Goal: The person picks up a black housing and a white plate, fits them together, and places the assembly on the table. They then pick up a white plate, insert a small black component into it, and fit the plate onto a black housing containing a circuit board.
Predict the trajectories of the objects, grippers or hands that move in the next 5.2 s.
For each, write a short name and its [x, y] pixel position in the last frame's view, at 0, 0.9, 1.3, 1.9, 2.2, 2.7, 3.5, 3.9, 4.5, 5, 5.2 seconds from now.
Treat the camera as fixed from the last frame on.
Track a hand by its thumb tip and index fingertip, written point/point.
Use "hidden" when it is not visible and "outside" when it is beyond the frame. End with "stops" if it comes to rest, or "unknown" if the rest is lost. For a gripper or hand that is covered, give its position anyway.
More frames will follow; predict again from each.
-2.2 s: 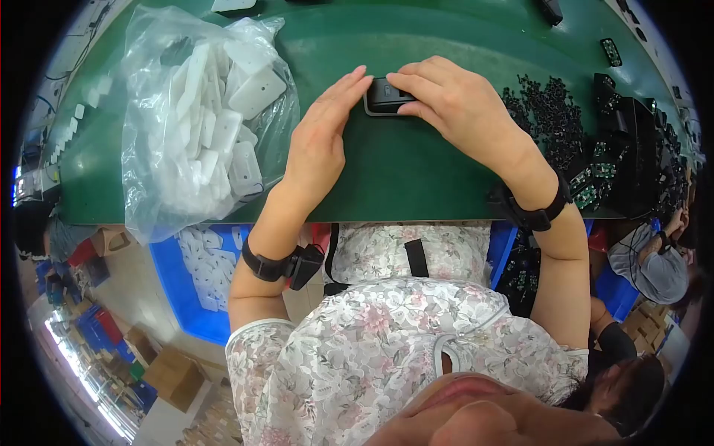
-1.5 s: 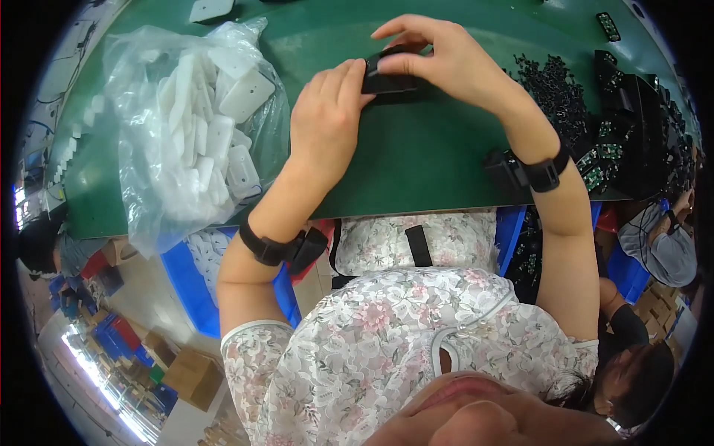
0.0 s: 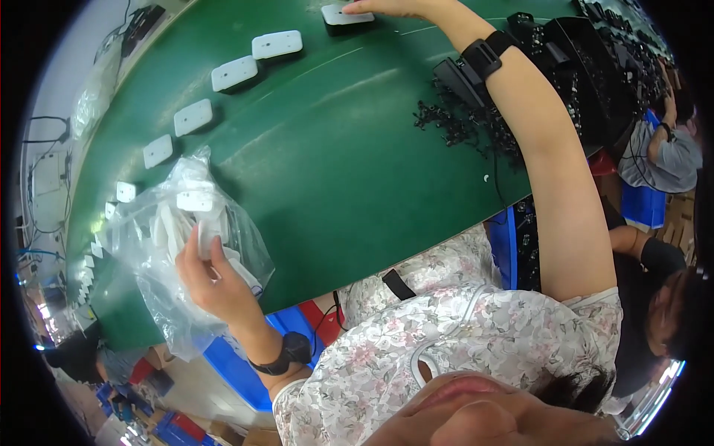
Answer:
black housing: [348, 26] [301, 47] stops
white plate: [347, 14] [298, 35] stops
white plate: [210, 232] [327, 134] [324, 136] [321, 142] [319, 140] [322, 131] [334, 141] [295, 162] [295, 167] [309, 155] [312, 170]
small black component: hidden hidden [341, 115] [329, 138] [324, 140] [326, 138] [329, 145] [290, 159] [292, 166] [317, 144] hidden
black housing: hidden [373, 1] [373, 1] [373, 1] [373, 1] [373, 1] [373, 1] outside [390, 32] [324, 93] [314, 142]
left hand: [210, 241]/[198, 228] [305, 136]/[311, 134] [317, 140]/[321, 128] [323, 146]/[323, 139] [325, 146]/[324, 134] [324, 146]/[326, 141] [327, 150]/[330, 147] [268, 153]/[275, 149] [318, 168]/[276, 147] [301, 168]/[287, 134] [281, 173]/[281, 136]
right hand: [347, 9]/outside [404, 55]/[414, 54] [343, 113]/[336, 112] [342, 137]/[338, 128] [341, 137]/[340, 130] [336, 135]/[348, 130] [338, 146]/[346, 131] outside [400, 45]/[386, 5] [350, 92]/[322, 76] [338, 139]/[311, 128]

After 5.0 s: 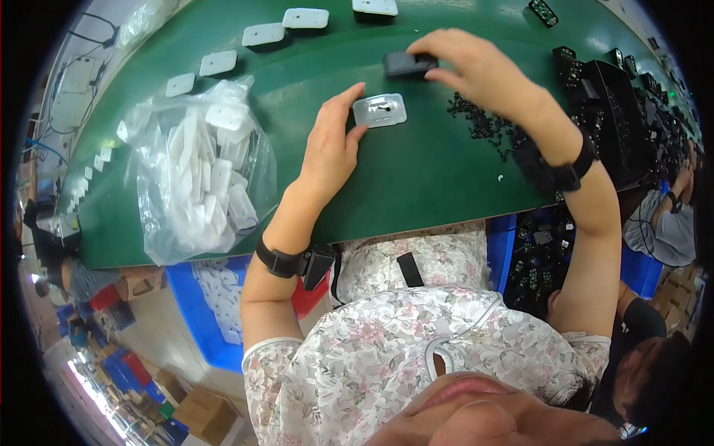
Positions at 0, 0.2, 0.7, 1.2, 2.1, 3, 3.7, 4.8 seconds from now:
white plate: [379, 110] [379, 124] [379, 124] [392, 118] [382, 119] [378, 113] [378, 107] [383, 125]
black housing: [408, 65] [379, 105] [381, 111] [390, 101] [369, 107] [362, 90] [364, 85] [370, 103]
left hand: [358, 126]/[361, 86] [337, 122]/[355, 85] [342, 144]/[371, 108] [369, 120]/[368, 86] [381, 123]/[371, 113] [374, 122]/[364, 106] [394, 129]/[372, 104] [376, 136]/[368, 125]
right hand: [434, 72]/[415, 47] [407, 110]/[387, 89] [410, 121]/[384, 104] [401, 92]/[382, 79] [399, 83]/[376, 84] [388, 98]/[389, 67] [393, 93]/[385, 72] [394, 121]/[385, 89]

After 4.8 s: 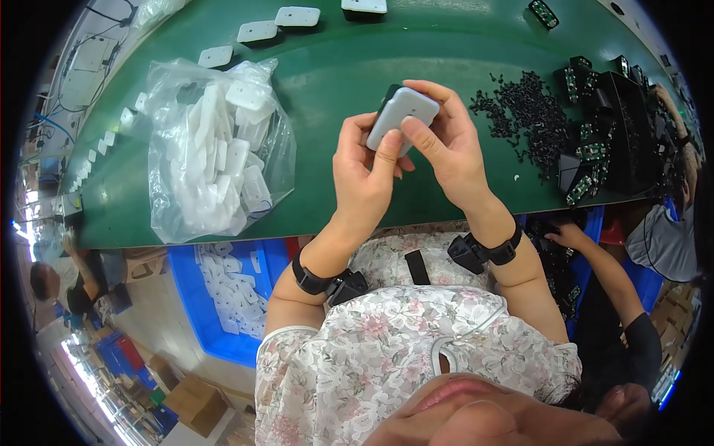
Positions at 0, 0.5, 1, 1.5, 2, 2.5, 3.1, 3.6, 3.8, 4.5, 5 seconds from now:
white plate: [403, 120] [394, 95] [464, 7] [433, 8] stops
black housing: [392, 97] [378, 78] outside [429, 20] stops
white plate: hidden hidden hidden [201, 136] [379, 114] [404, 115] [400, 110] [418, 108] [418, 110] [413, 120] [413, 123]
small black component: hidden hidden hidden hidden hidden hidden hidden [419, 115] [414, 115] [405, 127] [403, 123]
left hand: [395, 130]/[387, 120] [352, 116]/[341, 100] [233, 124]/[232, 96] [193, 151]/[189, 136] [366, 120]/[367, 87] [396, 120]/[400, 106] [393, 118]/[403, 107] [407, 123]/[405, 103] [406, 124]/[406, 113] [402, 129]/[398, 127] [388, 119]/[393, 103]
right hand: [415, 117]/[408, 84] [425, 90]/[418, 49] [453, 2]/outside [490, 12]/[497, 2] [499, 78]/[504, 75] [489, 78]/[490, 73] [416, 112]/[419, 98] [431, 122]/[436, 121] [427, 122]/[434, 123] [418, 132]/[436, 103] [420, 131]/[439, 119]

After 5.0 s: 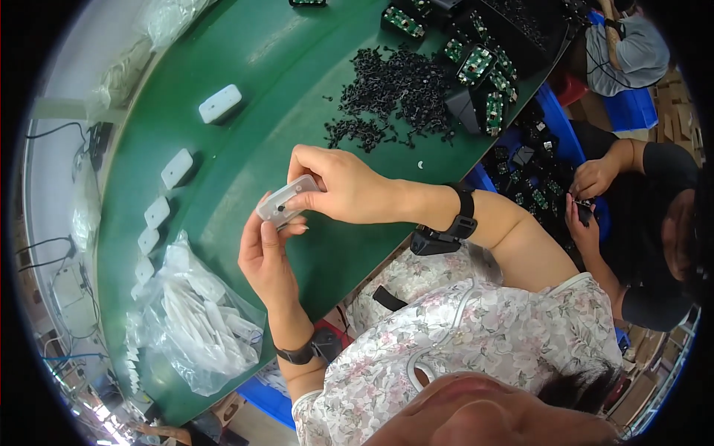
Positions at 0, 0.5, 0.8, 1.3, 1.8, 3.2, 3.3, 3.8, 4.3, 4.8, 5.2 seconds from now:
white plate: [288, 201] [258, 224] [263, 207] [276, 213] [302, 224] [278, 210] [263, 207] [255, 74] [261, 58] [232, 92] [232, 92]
small black component: [280, 209] [251, 224] [258, 209] [273, 212] hidden hidden hidden hidden hidden hidden hidden
black housing: [403, 22] [374, 94] [356, 143] [331, 218] [285, 219] [256, 209] [240, 199] [239, 82] [264, 66] [239, 101] [239, 101]
white plate: hidden hidden hidden hidden hidden hidden hidden hidden hidden [231, 272] [284, 184]
left hand: [269, 216]/[267, 194] [231, 217]/[234, 212] [272, 201]/[238, 205] [279, 230]/[250, 208] [284, 238]/[269, 210] [288, 226]/[289, 209] [268, 244]/[255, 231] [234, 284]/[201, 279] [217, 301]/[203, 291] [239, 285]/[218, 273] [276, 199]/[274, 182]
right hand: [293, 207]/[301, 180] [384, 16]/[390, 6] [393, 25]/[394, 20] [338, 222]/[317, 196] [309, 213]/[284, 199] [275, 204]/[256, 178] [268, 189]/[247, 163] [255, 70]/[248, 59] [253, 54]/[249, 44] [348, 107]/[341, 98] [338, 119]/[337, 113]

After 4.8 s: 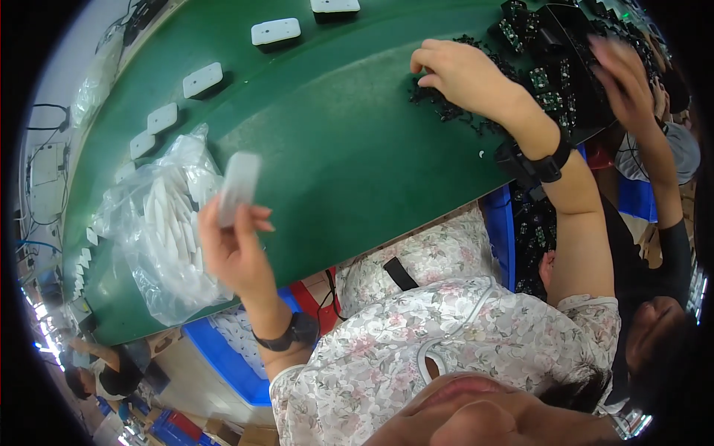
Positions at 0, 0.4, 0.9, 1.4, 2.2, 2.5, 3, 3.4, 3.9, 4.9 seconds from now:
white plate: [239, 188] [345, 115] [330, 121] [328, 126] [330, 112] [327, 114] [337, 122] [323, 128] [302, 156] [308, 141]
small black component: hidden hidden hidden hidden [335, 122] [333, 125] [336, 130] [317, 128] [297, 151] [314, 134]
black housing: outside outside outside outside outside outside outside outside outside [303, 117]
left hand: [242, 206]/[224, 184] [328, 127]/[334, 109] [323, 128]/[330, 111] [330, 132]/[332, 123] [327, 130]/[330, 123] [327, 130]/[327, 129] [332, 134]/[331, 132] [291, 128]/[303, 125] [284, 135]/[279, 129] [298, 156]/[277, 121]
right hand: [423, 77]/[422, 65] [406, 84]/[409, 78] [360, 90]/[360, 91] [338, 123]/[346, 110] [349, 124]/[356, 119] [346, 125]/[354, 122] [346, 127]/[356, 110] [339, 76]/[343, 62] outside [334, 105]/[314, 80]

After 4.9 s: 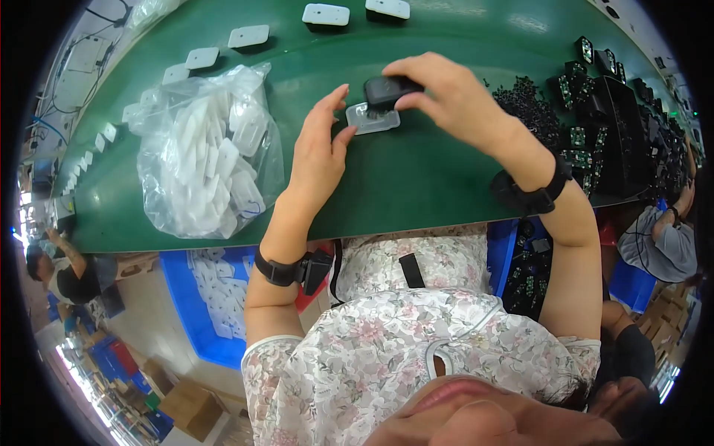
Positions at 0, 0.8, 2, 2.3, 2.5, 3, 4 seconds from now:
black housing: [392, 90] [387, 104] [404, 125] [405, 125] [389, 117] [398, 142] [405, 143]
green circuit board: hidden [370, 115] [402, 139] [404, 136] [393, 128] [405, 152] [403, 153]
left hand: [352, 129]/[348, 90] [386, 136]/[355, 85] [408, 136]/[402, 107] [400, 136]/[389, 106] [391, 134]/[372, 109] [403, 167]/[390, 115] [396, 156]/[386, 123]
right hand: [407, 96]/[398, 67] [404, 103]/[395, 81] [423, 133]/[413, 104] [407, 148]/[413, 108] [405, 155]/[415, 117] [423, 164]/[417, 134] [411, 161]/[417, 119]

